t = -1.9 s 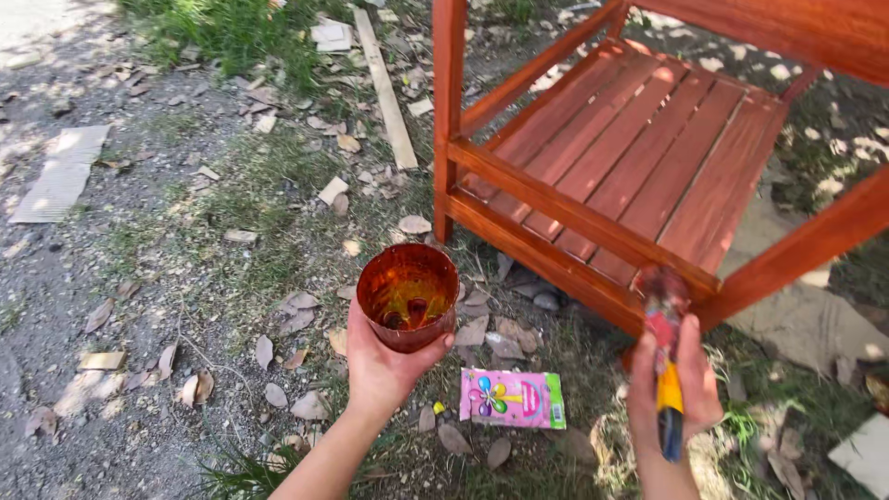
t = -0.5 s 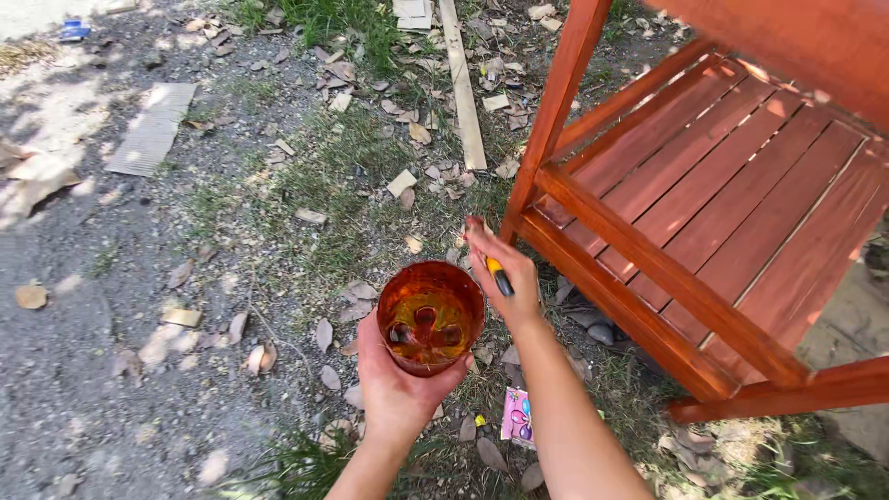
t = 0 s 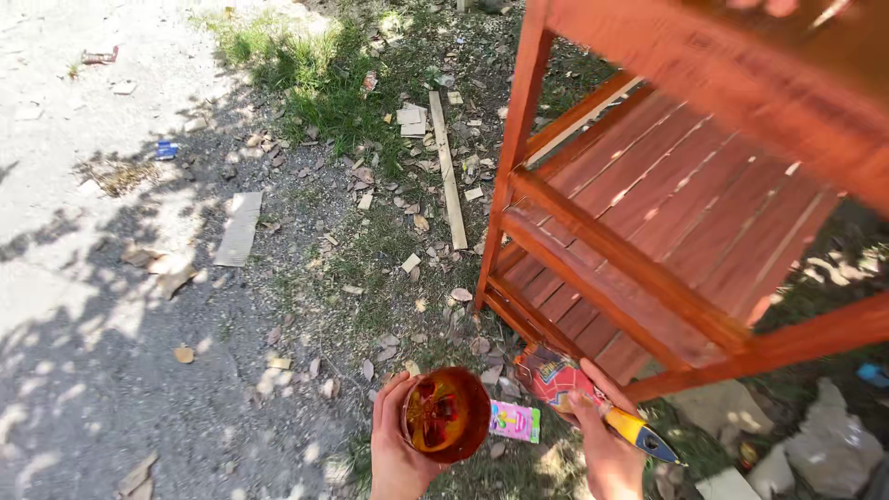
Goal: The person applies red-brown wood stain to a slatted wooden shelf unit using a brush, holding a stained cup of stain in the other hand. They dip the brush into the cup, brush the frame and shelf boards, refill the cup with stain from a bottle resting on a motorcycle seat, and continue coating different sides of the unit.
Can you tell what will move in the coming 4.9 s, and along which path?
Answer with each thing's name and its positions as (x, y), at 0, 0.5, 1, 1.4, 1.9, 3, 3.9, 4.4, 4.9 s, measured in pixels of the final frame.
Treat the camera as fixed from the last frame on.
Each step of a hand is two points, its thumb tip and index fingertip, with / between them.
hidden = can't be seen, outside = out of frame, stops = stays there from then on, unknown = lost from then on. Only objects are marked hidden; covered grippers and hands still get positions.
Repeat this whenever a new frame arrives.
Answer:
red-stained plastic cup: (446, 414) outside hidden hidden hidden hidden hidden hidden hidden
yellow-handled paintbrush: (594, 403) outside hidden hidden hidden hidden hidden hidden hidden
left hand: (457, 446)/(412, 384) outside/(406, 382) outside/(499, 455) unknown
right hand: (575, 398)/(585, 370) outside/(660, 439) unknown

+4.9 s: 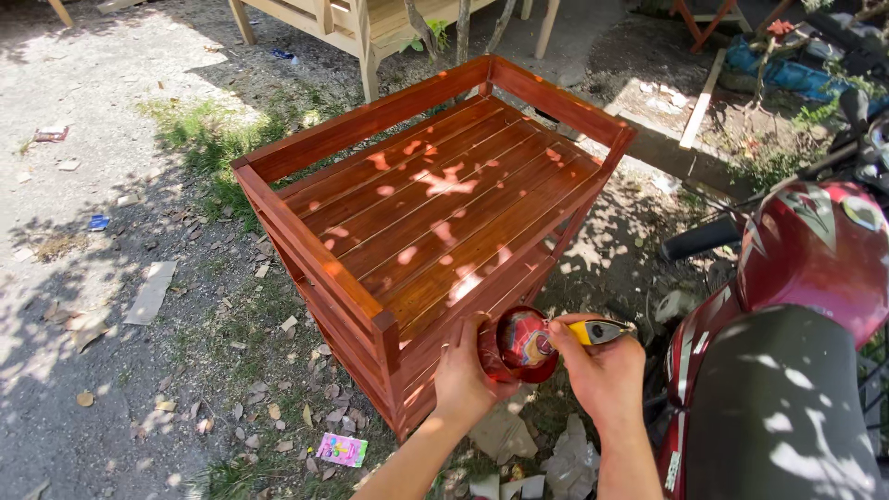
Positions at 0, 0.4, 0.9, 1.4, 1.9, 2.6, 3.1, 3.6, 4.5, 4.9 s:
red-stained plastic cup: (514, 346) (544, 317) (543, 298) (574, 308) outside outside outside outside stops
yellow-handled paintbrush: (567, 335) (599, 295) (606, 268) (610, 296) outside outside outside outside stops
red-brown slatted wooden shelf unit: (424, 243) (424, 243) (424, 243) (424, 243) (424, 243) (424, 243) (424, 243) (424, 243) (424, 243) (443, 238)
left hand: (515, 393)/(485, 322) (535, 351)/(499, 297) (542, 333)/(487, 282) (570, 347)/(529, 285) outside outside outside outside (317, 360)/(309, 327) (297, 286)/(323, 281)
right hand: (555, 329)/(557, 325) (548, 304)/(555, 296) (541, 284)/(538, 267) (603, 337)/(593, 294) outside outside outside outside (366, 372)/(367, 350) (352, 333)/(382, 307)

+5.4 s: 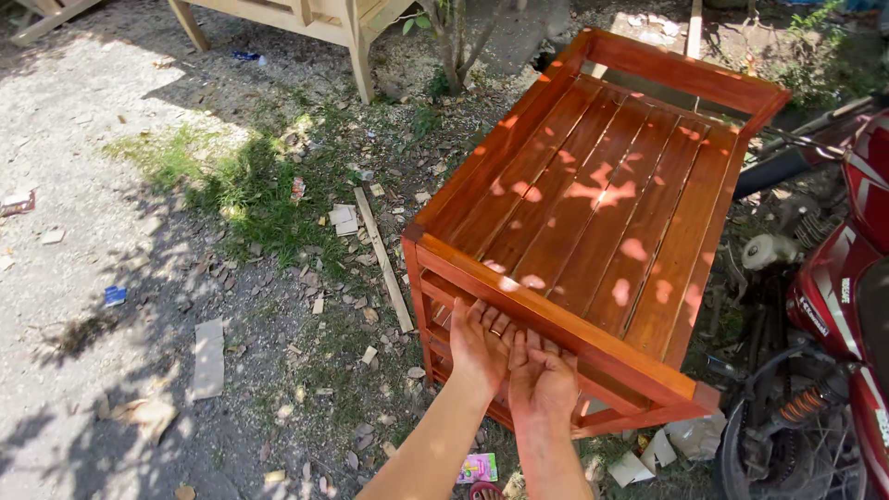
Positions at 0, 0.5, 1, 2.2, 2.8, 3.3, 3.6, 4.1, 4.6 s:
red-brown slatted wooden shelf unit: (583, 250) (610, 261) (617, 261) (503, 223) (507, 265) stops
left hand: (457, 297)/(494, 290) (515, 337)/(521, 312) (488, 312)/(496, 281) (331, 146)/(326, 150) (295, 145)/(308, 146) (381, 296)/(403, 268) (457, 498)/(496, 467) outside outside
right hand: (533, 354)/(566, 318) (545, 369)/(585, 337) (537, 354)/(567, 329) (292, 174)/(329, 166) (239, 181)/(257, 152) (381, 419)/(436, 398) outside outside outside

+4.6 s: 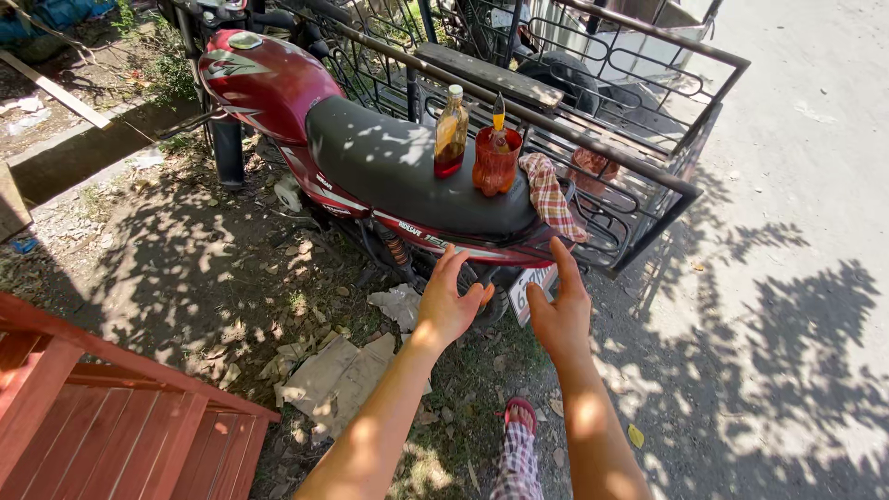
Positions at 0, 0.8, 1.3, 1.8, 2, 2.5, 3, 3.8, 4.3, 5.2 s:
yellow-handled paintbrush: (499, 125) (488, 135) (482, 135) (484, 129) (485, 126) stops
glass bottle of amber stain: (450, 136) (450, 136) (450, 136) (439, 133) (441, 138) (437, 129) (454, 135) (429, 156) (426, 155) (449, 151)
small pale bottle cap: (456, 90) (456, 90) (456, 90) (448, 87) (446, 88) (453, 73) (473, 91) (501, 116) (498, 120) (491, 118)
left hand: (480, 285)/(465, 248) (505, 188)/(464, 165) (497, 191)/(458, 170) (454, 153)/(422, 128) (460, 149)/(434, 137) (449, 151)/(433, 133) (447, 169)/(440, 142) (427, 183)/(427, 165) (426, 173)/(428, 159) (446, 188)/(431, 168)
right hand: (534, 289)/(559, 245) (514, 158)/(503, 150) (507, 149)/(495, 153) (432, 103)/(455, 104) (429, 105)/(458, 111) (441, 102)/(455, 95) (478, 122)/(484, 134) (498, 144)/(490, 127) (496, 149)/(488, 132) (489, 135)/(484, 132)

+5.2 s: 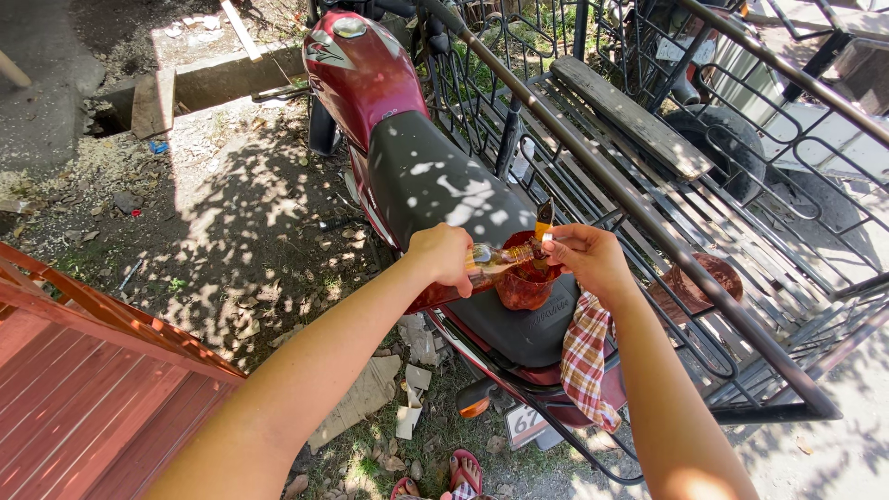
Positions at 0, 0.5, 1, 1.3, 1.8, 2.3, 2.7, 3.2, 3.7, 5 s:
red-stained plastic cup: (526, 275) (526, 275) (526, 275) (526, 275) (526, 275) (526, 275) (533, 270) (455, 281) (273, 345) outside
yellow-handled paintbrush: (543, 233) (543, 233) (543, 233) (543, 233) (543, 233) (543, 233) (543, 236) (467, 246) (256, 320) outside
glass bottle of amber stain: (469, 268) (458, 265) (471, 228) (489, 219) (489, 215) (491, 214) (482, 202) (482, 202) (482, 202) hidden
small pale bottle cap: (547, 240) (519, 231) hidden hidden hidden (503, 182) (500, 170) (500, 170) hidden hidden
left hand: (463, 297)/(461, 260) (464, 291)/(465, 246) (484, 245)/(471, 212) (502, 236)/(490, 207) (503, 239)/(495, 207) (501, 247)/(474, 210) (524, 317)/(503, 257) (481, 312)/(435, 263) (320, 352)/(240, 333) outside
right hand: (550, 245)/(549, 235) (529, 244)/(520, 222) (486, 181)/(504, 175) (493, 182)/(513, 176) (500, 198)/(505, 185) (570, 180)/(578, 171) (574, 248)/(556, 249) (474, 285)/(470, 243) (296, 310)/(294, 299) outside

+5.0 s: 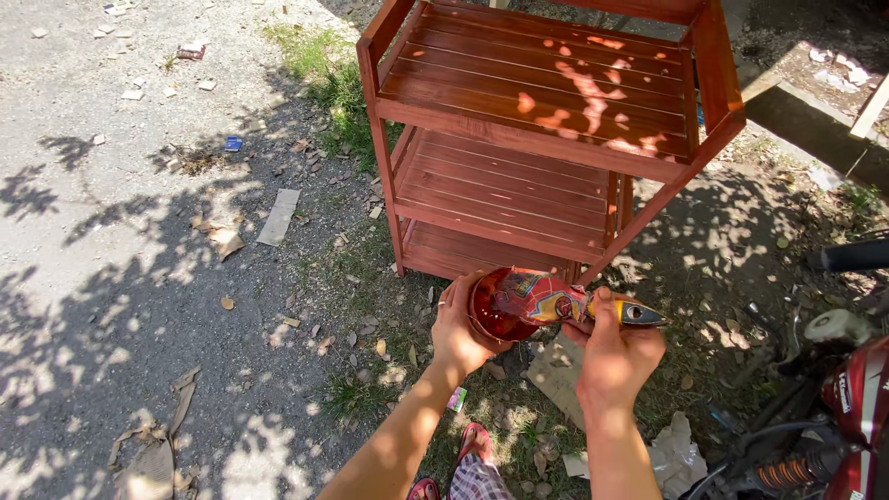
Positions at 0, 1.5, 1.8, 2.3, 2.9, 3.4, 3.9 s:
red-stained plastic cup: (503, 307) (487, 238) (489, 247) (493, 255) (486, 234) (480, 216) (469, 225)
yellow-handled paintbrush: (576, 306) (526, 236) (537, 254) (534, 242) (507, 233) (551, 218) (531, 247)
left hand: (510, 344)/(482, 276) (496, 281)/(466, 227) (495, 286)/(473, 229) (499, 289)/(482, 227) (488, 276)/(476, 218) (490, 265)/(475, 200) (471, 277)/(464, 206)
right hand: (605, 295)/(596, 296) (528, 238)/(529, 237) (554, 247)/(554, 251) (531, 225)/(539, 247) (490, 254)/(502, 235) (563, 222)/(564, 215) (551, 252)/(549, 242)

